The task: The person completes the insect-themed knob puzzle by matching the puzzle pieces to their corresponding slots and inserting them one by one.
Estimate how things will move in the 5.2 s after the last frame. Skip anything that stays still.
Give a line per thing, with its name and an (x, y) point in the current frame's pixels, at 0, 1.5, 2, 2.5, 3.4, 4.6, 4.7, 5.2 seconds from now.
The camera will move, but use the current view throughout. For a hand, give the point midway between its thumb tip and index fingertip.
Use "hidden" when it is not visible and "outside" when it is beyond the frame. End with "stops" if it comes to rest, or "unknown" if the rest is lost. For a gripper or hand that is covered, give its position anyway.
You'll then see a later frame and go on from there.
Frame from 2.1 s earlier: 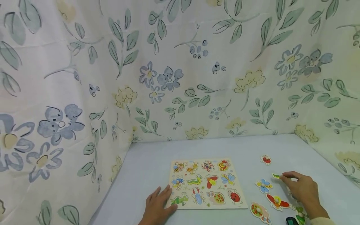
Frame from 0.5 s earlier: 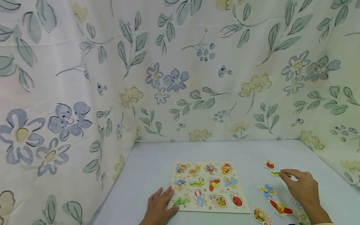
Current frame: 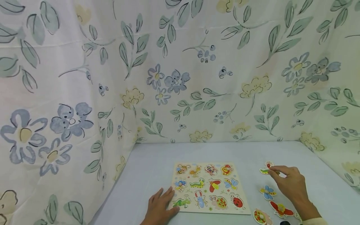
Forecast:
green caterpillar puzzle piece: (265, 171) (215, 171) (202, 174) (195, 179) (193, 185) (194, 184) (194, 184) (197, 182)
right hand: (271, 172) (218, 170) (205, 174) (197, 177) (194, 182) (197, 181) (198, 180) (216, 173)

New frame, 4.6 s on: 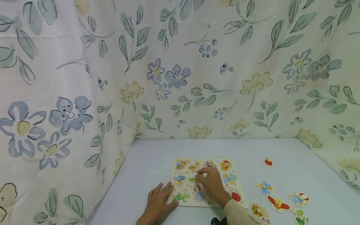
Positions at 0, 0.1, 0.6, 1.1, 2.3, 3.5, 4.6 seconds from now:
right hand: (196, 176) (197, 176) (216, 169) (245, 162) (287, 173) (276, 199) (276, 196)

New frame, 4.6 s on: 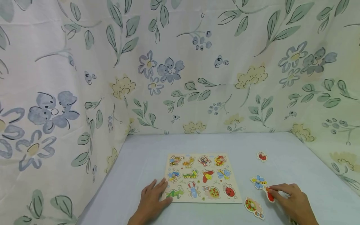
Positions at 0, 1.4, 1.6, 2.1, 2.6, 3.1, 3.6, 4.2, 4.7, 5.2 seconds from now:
red-winged insect puzzle piece: (271, 193) (246, 167) (241, 164) (226, 161) (212, 163) (207, 167) (206, 174) (206, 177) stops
right hand: (269, 191) (249, 167) (244, 164) (227, 160) (212, 161) (206, 166) (205, 172) (204, 175) (204, 175) (205, 169)

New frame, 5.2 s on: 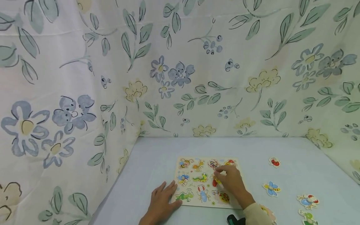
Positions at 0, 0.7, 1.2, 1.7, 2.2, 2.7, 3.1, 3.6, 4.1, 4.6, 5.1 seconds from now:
blue-winged bee puzzle piece: (272, 189) (272, 189) (272, 189) (272, 189) (272, 189) (272, 189) (272, 189) (270, 188) (269, 188) (267, 183) (260, 178)
right hand: (215, 173) (239, 160) (264, 158) (280, 158) (279, 165) (274, 172) (272, 180) (271, 187) (270, 188) (270, 186) (265, 179)

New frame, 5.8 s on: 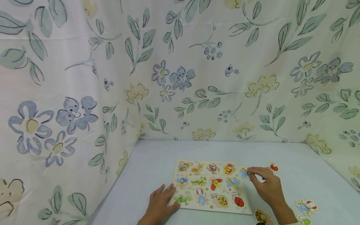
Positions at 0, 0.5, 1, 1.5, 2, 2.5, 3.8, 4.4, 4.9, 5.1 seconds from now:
blue-winged bee puzzle piece: (245, 173) (232, 170) (229, 173) (229, 180) (230, 183) (230, 182) (233, 183) stops
right hand: (250, 173) (237, 171) (233, 174) (233, 178) (234, 183) (233, 184) (240, 172) (271, 169) (303, 179) (309, 184)

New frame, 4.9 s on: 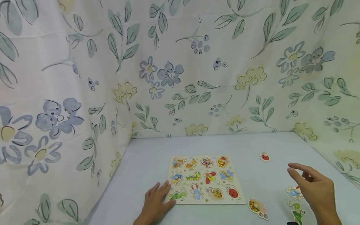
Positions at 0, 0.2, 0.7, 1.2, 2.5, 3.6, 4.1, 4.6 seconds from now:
green grasshopper puzzle piece: (297, 212) (297, 212) (297, 212) (297, 212) (296, 210) (287, 196) (279, 187) (262, 176)
right hand: (292, 167) (297, 172) (309, 186) (300, 196) (293, 210) (291, 193) (285, 185) (267, 174)

